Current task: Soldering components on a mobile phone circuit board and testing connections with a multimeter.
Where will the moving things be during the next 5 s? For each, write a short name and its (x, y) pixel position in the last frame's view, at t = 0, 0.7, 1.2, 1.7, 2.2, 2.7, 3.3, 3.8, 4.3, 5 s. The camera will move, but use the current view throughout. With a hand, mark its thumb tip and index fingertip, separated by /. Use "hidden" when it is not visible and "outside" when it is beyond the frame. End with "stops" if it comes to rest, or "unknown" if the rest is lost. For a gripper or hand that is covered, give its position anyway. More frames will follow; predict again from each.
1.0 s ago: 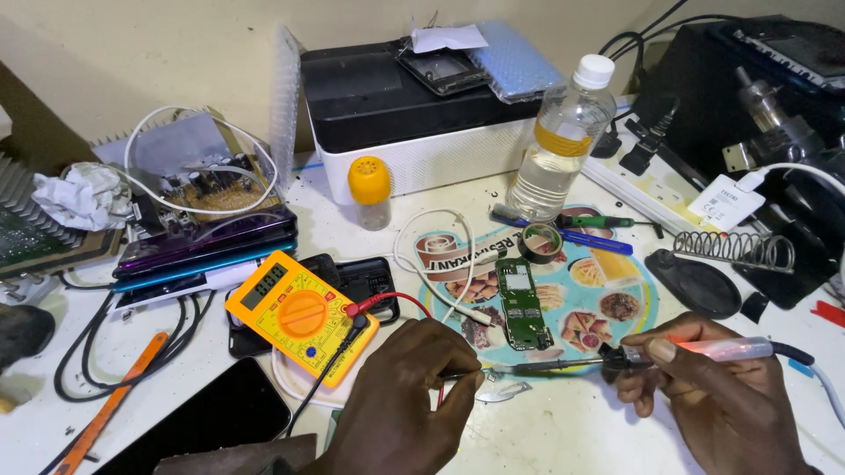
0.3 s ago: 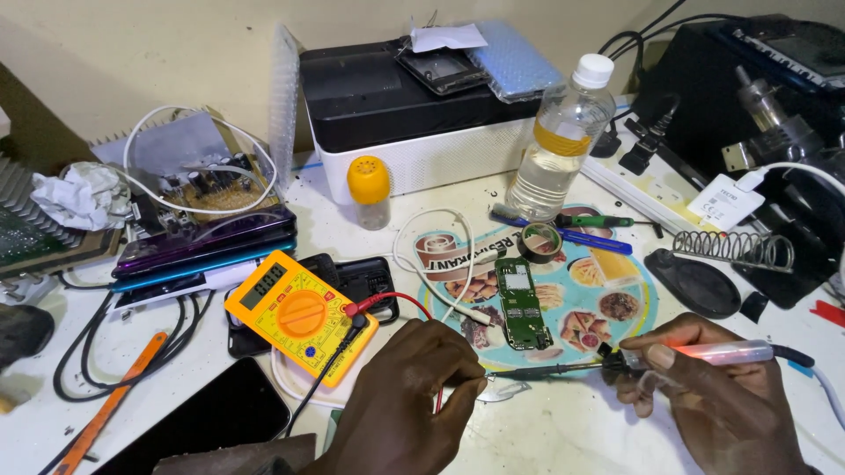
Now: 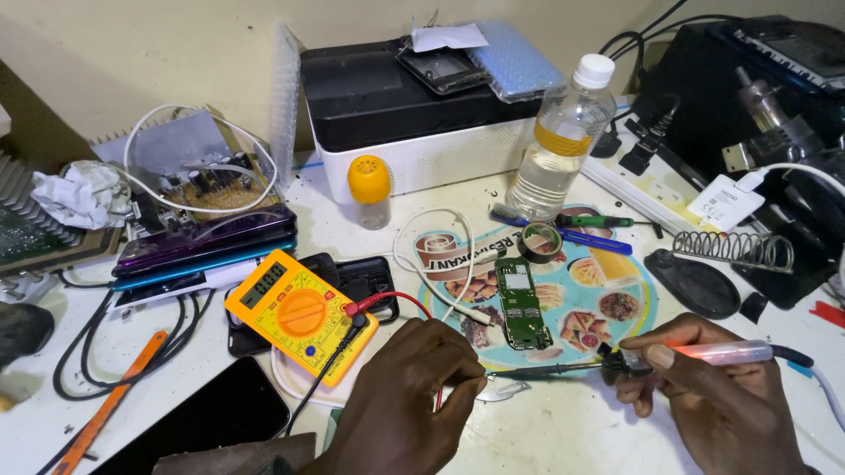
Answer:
soldering iron with translucent glowing handle: (647, 358) (653, 355) (645, 362) (645, 363) (645, 364) (650, 358) (684, 324) (724, 284) (599, 246) (596, 246)
left hand: (473, 383)/(474, 389) (467, 375)/(472, 384) (473, 382)/(476, 385) (476, 384)/(478, 381) (473, 384)/(473, 385) (465, 375)/(472, 378) (461, 383)/(478, 353) (487, 392)/(493, 367) (481, 342)/(486, 336) (510, 346)/(510, 316)
right hand: (655, 349)/(636, 347) (667, 351)/(658, 343) (658, 358)/(636, 348) (657, 359)/(637, 353) (656, 358)/(634, 351) (665, 350)/(646, 343) (808, 259)/(798, 221) (687, 325)/(708, 266) (562, 285)/(545, 238) (535, 337)/(555, 237)

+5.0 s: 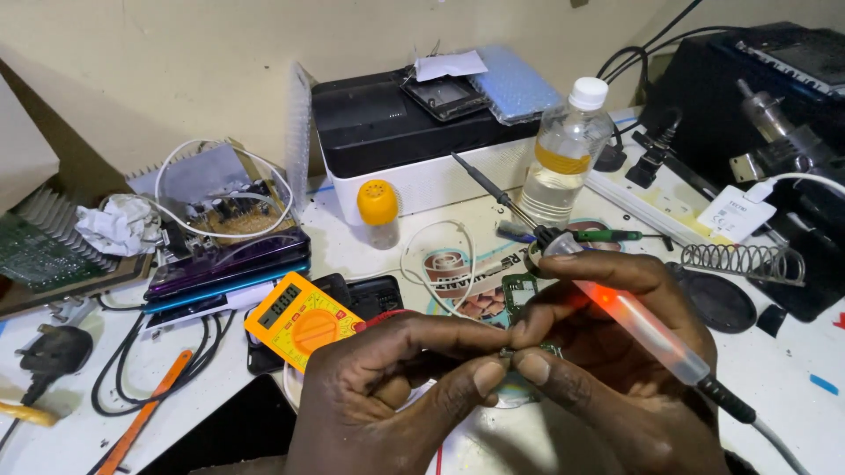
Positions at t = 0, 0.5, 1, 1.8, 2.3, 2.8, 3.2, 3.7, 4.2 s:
soldering iron with translucent glowing handle: (585, 270) (574, 273) (578, 271) (593, 274) (601, 277) (602, 277) (676, 282) (653, 267) (682, 361)
tiny silver metal component: (506, 354) (523, 371) (527, 374) (541, 396) (550, 410) (554, 414) (528, 389) (490, 363) hidden
left hand: (501, 368)/(502, 340) (511, 385)/(508, 356) (518, 390)/(508, 357) (519, 413)/(519, 378) (489, 425)/(526, 390) (467, 427)/(526, 401) (506, 399)/(504, 369) (492, 378)/(485, 347) (450, 412)/(469, 411)
right hand: (528, 359)/(547, 262) (547, 378)/(557, 262) (550, 374)/(559, 262) (551, 390)/(578, 259) (576, 393)/(594, 270) (633, 401)/(600, 278) (611, 352)/(590, 270) (675, 275)/(622, 240) (707, 336)/(675, 338)

